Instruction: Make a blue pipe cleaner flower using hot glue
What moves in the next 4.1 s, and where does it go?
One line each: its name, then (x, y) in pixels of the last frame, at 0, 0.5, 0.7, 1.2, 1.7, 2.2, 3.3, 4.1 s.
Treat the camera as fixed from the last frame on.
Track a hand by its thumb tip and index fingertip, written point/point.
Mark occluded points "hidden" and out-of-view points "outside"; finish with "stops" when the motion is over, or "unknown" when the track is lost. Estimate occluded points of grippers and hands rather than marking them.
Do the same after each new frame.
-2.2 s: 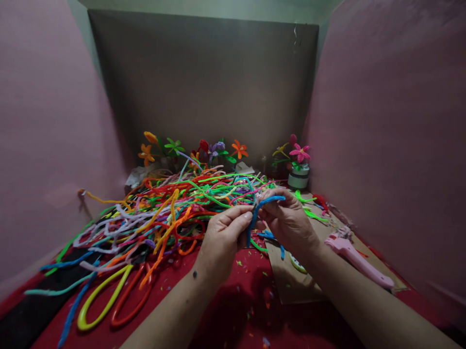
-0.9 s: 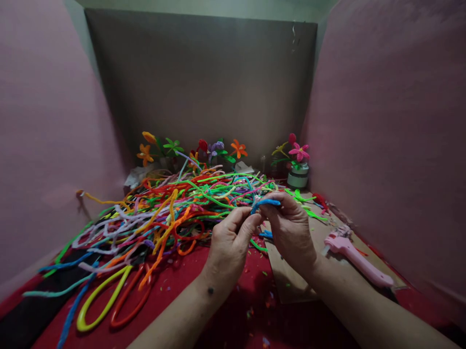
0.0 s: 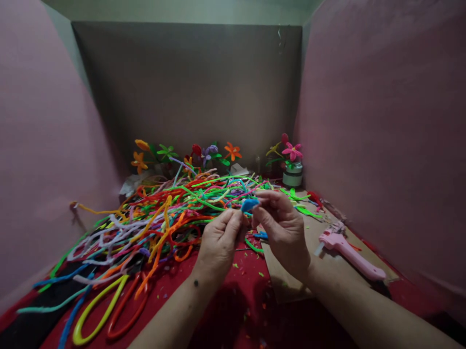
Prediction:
blue pipe cleaner flower on wire stem: (246, 207) (232, 201) (235, 204) (238, 209) (234, 209) (237, 207) (231, 206) (231, 206)
left hand: (244, 213)/(244, 234) (233, 204)/(241, 211) (239, 207)/(247, 215) (242, 210)/(250, 215) (240, 213)/(244, 225) (243, 214)/(246, 213) (238, 210)/(240, 214) (238, 210)/(239, 213)
right hand: (258, 207)/(259, 198) (237, 223)/(228, 225) (238, 224)/(228, 222) (242, 228)/(230, 226) (241, 230)/(233, 240) (241, 226)/(238, 239) (287, 212)/(282, 217) (288, 198)/(280, 200)

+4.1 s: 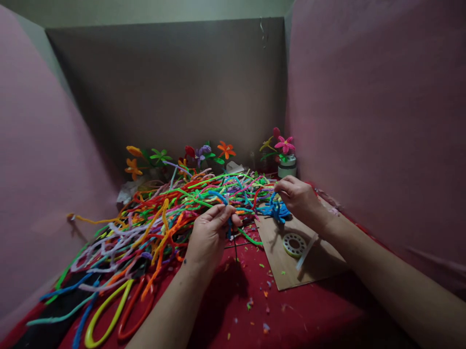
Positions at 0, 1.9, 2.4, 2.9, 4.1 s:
blue pipe cleaner flower on wire stem: (225, 204) (228, 204) (208, 198) (217, 200) (209, 199)
blue pipe cleaner petal: (277, 205) (242, 196) (220, 188) (229, 192) (224, 189)
left hand: (232, 207)/(234, 210) (235, 210)/(237, 213) (217, 201)/(219, 202) (224, 205)/(227, 213) (216, 201)/(218, 203)

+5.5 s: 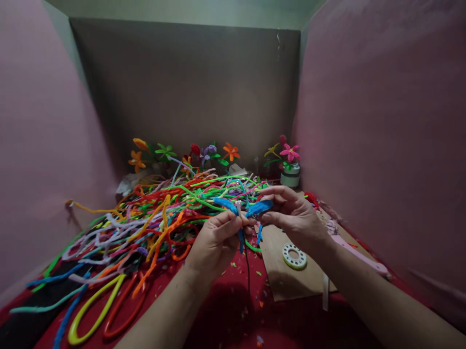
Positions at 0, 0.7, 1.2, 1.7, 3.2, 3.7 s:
blue pipe cleaner flower on wire stem: (236, 210) (248, 217) (251, 220) (253, 224) (249, 221) (249, 214)
blue pipe cleaner petal: (258, 208) (266, 217) (269, 217) (272, 224) (266, 215) (256, 221)
left hand: (243, 218)/(247, 220) (254, 226)/(256, 232) (255, 228)/(258, 235) (257, 235)/(261, 240) (254, 230)/(258, 236) (256, 227)/(258, 225)
right hand: (261, 218)/(262, 194) (265, 216)/(264, 216) (265, 219)/(264, 218) (263, 226)/(265, 225) (251, 237)/(246, 242) (250, 230)/(250, 235)

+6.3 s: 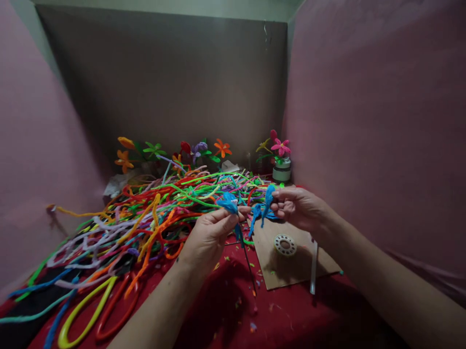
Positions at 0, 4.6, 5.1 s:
blue pipe cleaner flower on wire stem: (232, 207) (199, 194) (198, 194)
blue pipe cleaner petal: (269, 197) (214, 188) (213, 187)
left hand: (240, 214)/(245, 214) (210, 199)/(212, 201) (209, 198)/(212, 201)

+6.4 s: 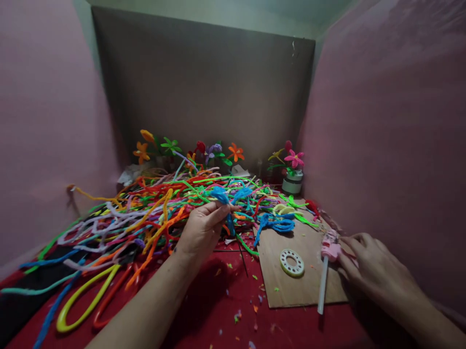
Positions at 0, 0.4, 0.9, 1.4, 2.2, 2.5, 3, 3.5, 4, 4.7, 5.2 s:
blue pipe cleaner flower on wire stem: (223, 198) (233, 206) (240, 211) (250, 219) (252, 221) (252, 221) (253, 222) (253, 218) (249, 212) (252, 215) (250, 218)
blue pipe cleaner petal: (242, 194) (261, 206) (274, 214) (269, 217) (272, 223) (271, 224) (272, 226) (270, 219) (259, 222) stops
left hand: (231, 205)/(233, 207) (239, 217)/(243, 219) (248, 225)/(251, 228) (252, 227)/(255, 235) (255, 233)/(256, 239) (256, 232)/(260, 241) (258, 234)/(258, 241) (253, 231)/(257, 237) (252, 227)/(251, 226) (256, 230)/(251, 224) (255, 231)/(255, 224)
right hand: (337, 248)/(333, 243) (259, 217)/(261, 186) (266, 219)/(272, 211) (258, 222)/(262, 220) (262, 224)/(262, 223) (263, 223)/(262, 223) (263, 225)/(261, 225) (263, 225)/(268, 210) (255, 234)/(255, 227) (254, 241)/(244, 232) (255, 230)/(247, 227)

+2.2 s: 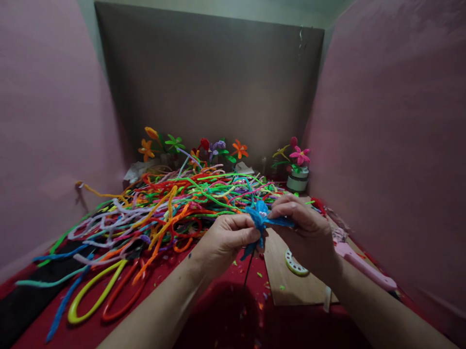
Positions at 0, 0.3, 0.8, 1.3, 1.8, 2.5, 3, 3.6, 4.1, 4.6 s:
blue pipe cleaner flower on wire stem: (259, 219) (259, 219) (260, 220) (260, 216) (256, 210) (259, 213) (256, 216) (266, 211) (258, 217) (259, 215)
blue pipe cleaner petal: (280, 222) (279, 223) (280, 224) (278, 218) (266, 220) (265, 223) (266, 222) hidden hidden hidden
left hand: (263, 232)/(263, 238) (263, 230)/(267, 239) (265, 233)/(265, 240) (260, 230)/(264, 235) (259, 225)/(258, 225) (263, 228)/(258, 222) (262, 230)/(261, 222) (258, 221)/(261, 222) (247, 210)/(245, 223) (249, 210)/(248, 222)
right hand: (269, 222)/(269, 221) (270, 221)/(270, 222) (270, 223)/(269, 223) (270, 223)/(276, 209) (262, 232)/(262, 225) (261, 240)/(251, 230) (262, 228)/(253, 225) (271, 224)/(266, 232) (263, 227)/(260, 232) (264, 224)/(262, 230)

